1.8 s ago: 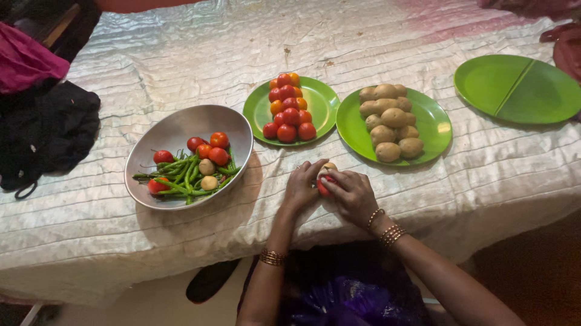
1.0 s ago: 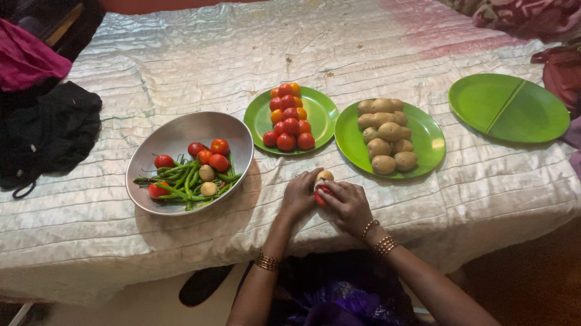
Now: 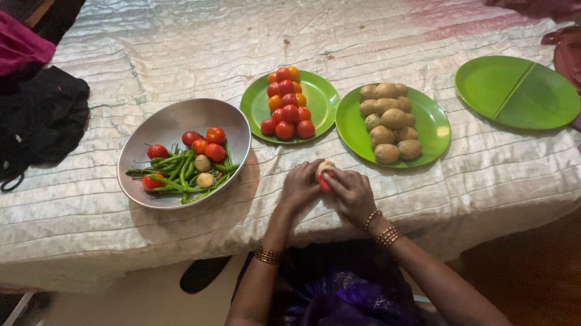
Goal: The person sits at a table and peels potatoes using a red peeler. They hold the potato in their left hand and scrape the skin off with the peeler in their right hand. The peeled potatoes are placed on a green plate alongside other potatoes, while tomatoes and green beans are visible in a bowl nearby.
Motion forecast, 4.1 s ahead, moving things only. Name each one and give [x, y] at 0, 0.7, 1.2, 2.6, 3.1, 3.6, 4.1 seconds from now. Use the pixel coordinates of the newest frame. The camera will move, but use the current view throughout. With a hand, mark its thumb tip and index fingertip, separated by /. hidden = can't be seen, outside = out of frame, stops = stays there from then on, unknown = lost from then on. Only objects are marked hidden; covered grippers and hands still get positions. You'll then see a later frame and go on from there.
red and white cloth-like peeler: [325, 181] [331, 178] [325, 183] [323, 184] [323, 187] [338, 175] [322, 189]
right hand: [333, 194]/[325, 174] [342, 190]/[331, 168] [329, 196]/[325, 175] [329, 194]/[323, 177] [332, 198]/[324, 181] [347, 186]/[338, 166] [327, 198]/[321, 184]

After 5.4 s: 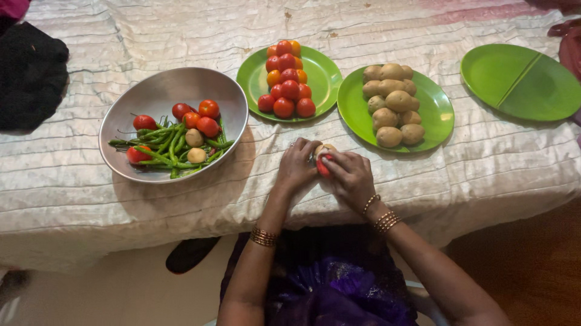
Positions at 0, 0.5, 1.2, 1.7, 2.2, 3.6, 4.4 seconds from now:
red and white cloth-like peeler: [323, 164] [334, 157] [333, 155] [333, 156] [324, 163] [337, 153] [321, 165]
right hand: [328, 177]/[325, 159] [342, 171]/[337, 147] [342, 169]/[334, 146] [342, 171]/[333, 147] [330, 176]/[325, 157] [345, 167]/[338, 144] [327, 176]/[322, 159]

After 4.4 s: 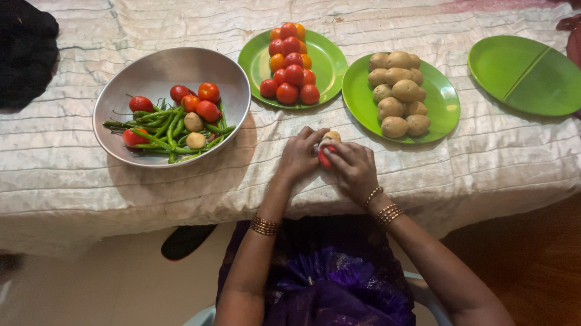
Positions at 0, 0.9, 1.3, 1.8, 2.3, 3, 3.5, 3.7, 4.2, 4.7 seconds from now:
red and white cloth-like peeler: [325, 156] [322, 157] [339, 144] [333, 150] [325, 154] [332, 149] [328, 150] [341, 143] [323, 154] [337, 145]
right hand: [330, 168]/[326, 149] [330, 169]/[323, 154] [346, 159]/[341, 135] [340, 161]/[334, 140] [328, 168]/[328, 149] [339, 161]/[333, 141] [333, 162]/[330, 142] [348, 157]/[342, 134] [326, 169]/[325, 151] [346, 160]/[338, 136]

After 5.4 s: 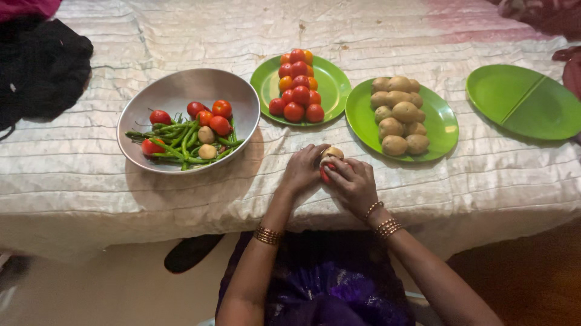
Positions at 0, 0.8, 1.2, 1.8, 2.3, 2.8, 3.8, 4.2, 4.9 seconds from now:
red and white cloth-like peeler: [325, 171] [343, 162] [326, 172] [343, 159] [326, 171] [344, 158] [341, 163] [325, 172] [341, 163]
right hand: [328, 184]/[326, 167] [349, 175]/[343, 153] [329, 186]/[326, 168] [349, 172]/[345, 151] [331, 185]/[327, 166] [350, 171]/[345, 151] [346, 177]/[342, 154] [329, 188]/[326, 168] [346, 176]/[345, 154]

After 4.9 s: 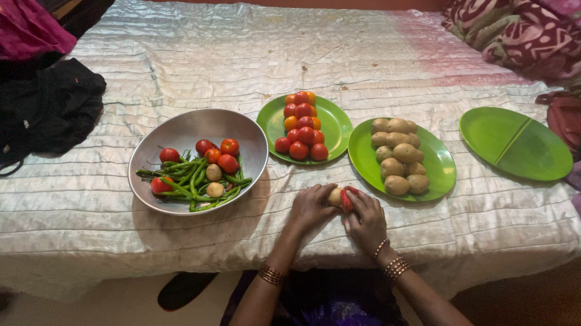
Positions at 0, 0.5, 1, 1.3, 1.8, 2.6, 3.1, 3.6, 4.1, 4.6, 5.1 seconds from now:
red and white cloth-like peeler: [346, 200] [345, 201] [334, 209] [345, 201] [338, 205] [342, 198] [335, 205] [343, 198] [354, 191] [342, 192] [344, 190]
left hand: [342, 214]/[335, 187] [339, 211]/[336, 186] [339, 212]/[335, 187] [341, 213]/[337, 185] [340, 216]/[332, 188] [337, 211]/[330, 183] [337, 208]/[334, 184] [338, 210]/[327, 182] [340, 216]/[333, 190] [343, 202]/[330, 194] [330, 204]/[335, 184]
right hand: [351, 213]/[349, 191] [350, 215]/[346, 194] [338, 221]/[335, 201] [351, 215]/[347, 193] [344, 218]/[339, 197] [348, 213]/[343, 191] [341, 214]/[336, 198] [348, 209]/[344, 192] [354, 198]/[353, 188] [347, 205]/[343, 186] [349, 201]/[343, 182]

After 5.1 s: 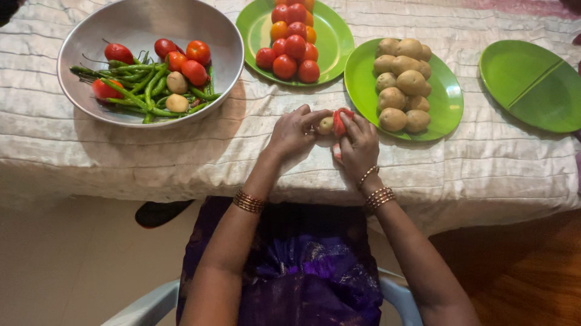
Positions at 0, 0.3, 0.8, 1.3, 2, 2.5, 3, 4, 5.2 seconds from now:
red and white cloth-like peeler: [340, 123] [340, 124] [312, 139] [336, 129] [319, 134] [335, 127] [314, 137] stops
left hand: [322, 137]/[332, 115] [332, 140]/[323, 112] [317, 136]/[326, 112] [329, 147]/[328, 114] [322, 145]/[325, 113] [329, 144]/[320, 115] [322, 141]/[322, 109] stops
right hand: [344, 137]/[341, 113] [346, 139]/[342, 117] [314, 152]/[314, 135] [342, 142]/[339, 122] [324, 146]/[322, 127] [340, 143]/[338, 120] [317, 150]/[317, 133] stops

